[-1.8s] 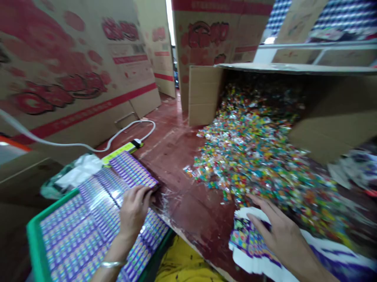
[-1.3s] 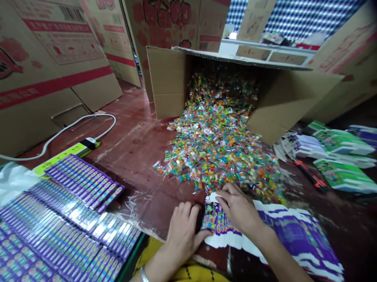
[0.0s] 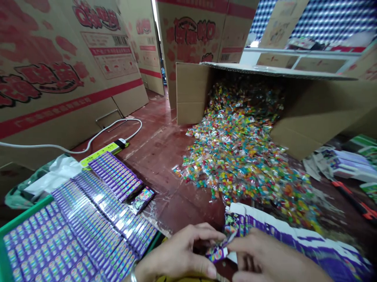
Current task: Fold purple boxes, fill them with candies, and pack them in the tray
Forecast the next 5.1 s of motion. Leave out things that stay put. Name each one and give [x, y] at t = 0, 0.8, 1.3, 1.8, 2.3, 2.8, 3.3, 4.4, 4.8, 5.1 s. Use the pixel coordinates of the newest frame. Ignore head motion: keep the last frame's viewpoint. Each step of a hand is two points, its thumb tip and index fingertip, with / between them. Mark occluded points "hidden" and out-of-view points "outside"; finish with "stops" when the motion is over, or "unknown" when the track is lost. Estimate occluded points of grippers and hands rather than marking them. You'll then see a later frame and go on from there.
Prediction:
purple candy box: [220, 251] [211, 220] [211, 227] [211, 229] [211, 237] [205, 227] [178, 211] [203, 217] stops
left hand: outside/[233, 249] [209, 220]/[200, 196] [207, 223]/[202, 208] [207, 228]/[203, 210] [208, 233]/[205, 204] [201, 220]/[198, 207] [181, 217]/[177, 205] [202, 219]/[201, 206] [200, 220]/[195, 200] [201, 218]/[197, 199]
right hand: [240, 276]/outside [216, 212]/[217, 197] [218, 210]/[219, 208] [210, 205]/[216, 212] [212, 211]/[218, 218] [209, 251]/[205, 206] [219, 201]/[215, 200] [212, 198]/[202, 193] [211, 211]/[207, 200] [215, 213]/[210, 202]

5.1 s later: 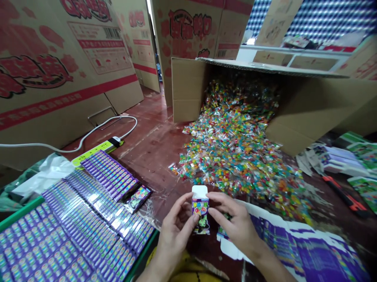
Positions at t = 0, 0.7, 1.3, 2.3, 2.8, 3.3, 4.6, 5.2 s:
purple candy box: [138, 199] [138, 199] [138, 199] [134, 197] [129, 194] [129, 194] hidden hidden
purple candy box: [200, 213] [201, 220] [196, 223] [153, 208] [134, 198] [136, 195] stops
purple candy box: hidden hidden hidden [223, 222] [223, 222] [223, 222] [226, 241] [230, 242]
left hand: [198, 215]/[194, 196] [199, 220]/[194, 204] [194, 218]/[194, 203] [127, 216]/[130, 206] [118, 207]/[117, 205] [125, 207]/[116, 209] [231, 248]/[225, 238] [229, 240]/[230, 213]
right hand: [211, 209]/[207, 198] [201, 208]/[206, 203] [199, 215]/[197, 212] [153, 222]/[152, 195] [130, 208]/[139, 178] [140, 207]/[143, 174] [240, 231]/[242, 236] [234, 232]/[238, 235]

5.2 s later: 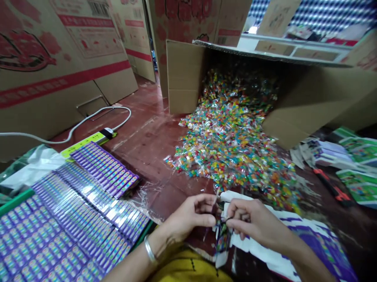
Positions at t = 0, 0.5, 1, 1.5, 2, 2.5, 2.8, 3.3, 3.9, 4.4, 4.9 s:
purple candy box: [222, 231] [220, 223] [214, 235] [210, 216] [206, 219] [201, 221] [200, 223] [191, 217] [182, 197] [194, 195] [197, 206]
left hand: [220, 230]/[223, 204] [219, 236]/[225, 220] [221, 270]/[235, 245] [207, 212]/[209, 211] [202, 214]/[203, 201] [200, 215]/[191, 202] [199, 217]/[193, 201] [188, 207]/[185, 196] [181, 205]/[182, 197] [194, 204]/[195, 197] [197, 210]/[194, 195]
right hand: [226, 222]/[230, 225] [227, 221]/[229, 223] [227, 280]/[212, 258] [216, 211]/[217, 213] [211, 207]/[208, 203] [206, 204]/[207, 208] [200, 200]/[205, 204] [193, 246]/[190, 196] [210, 164]/[208, 165] [201, 183]/[199, 188] [202, 198]/[199, 197]

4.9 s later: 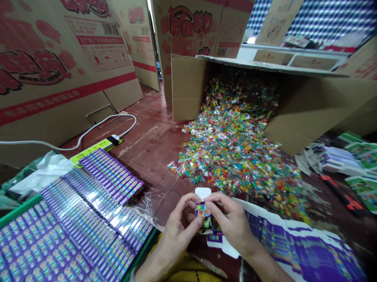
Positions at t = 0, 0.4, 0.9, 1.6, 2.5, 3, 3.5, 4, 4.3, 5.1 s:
purple candy box: [203, 213] [203, 219] [199, 218] [171, 206] [140, 192] [138, 197] stops
purple candy box: [215, 235] [215, 235] [215, 235] [215, 235] [215, 235] [216, 218] [215, 212] [211, 228] [202, 215] [204, 221]
left hand: [203, 217]/[200, 202] [200, 217]/[191, 201] [197, 221]/[194, 197] [168, 211]/[166, 208] [138, 195]/[135, 190] [208, 235]/[201, 216] [215, 230]/[207, 200] [212, 252]/[221, 224] [202, 212]/[204, 206] [201, 220]/[200, 209]
right hand: [207, 204]/[204, 204] [203, 205]/[206, 203] [198, 199]/[204, 204] [192, 232]/[188, 194] [223, 209]/[220, 190] [214, 198]/[213, 197] [217, 194]/[218, 203] [219, 254]/[219, 250] [207, 215]/[207, 210] [208, 209]/[207, 213]

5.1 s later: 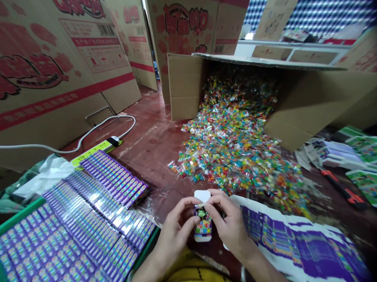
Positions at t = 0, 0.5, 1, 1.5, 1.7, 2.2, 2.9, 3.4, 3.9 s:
purple candy box: [203, 219] [199, 222] [196, 227] [184, 204] [179, 202] [194, 208] [199, 214] [196, 215] [195, 218]
left hand: [201, 217]/[200, 207] [196, 217]/[190, 206] [194, 217]/[195, 206] [179, 207]/[172, 198] [179, 210]/[180, 201] [194, 213]/[197, 206] [201, 218]/[196, 203] [197, 216]/[188, 201] [195, 217]/[191, 197]
right hand: [208, 207]/[207, 211] [199, 204]/[204, 204] [197, 216]/[197, 212] [196, 182]/[194, 181] [200, 177]/[197, 177] [200, 189]/[198, 195] [203, 203]/[204, 206] [195, 203]/[199, 199] [199, 206]/[199, 208]

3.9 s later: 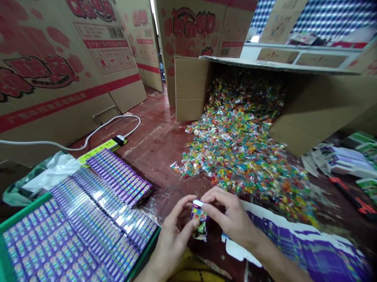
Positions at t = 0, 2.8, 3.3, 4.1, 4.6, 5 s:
purple candy box: [200, 220] [150, 195] [152, 198] stops
purple candy box: [233, 231] [233, 231] [233, 231] [235, 227] [237, 235] [220, 233]
left hand: [199, 220]/[195, 199] [150, 198]/[153, 184] [163, 207]/[165, 188] [235, 249]/[223, 210] [234, 243]/[228, 240] [223, 239]/[233, 223]

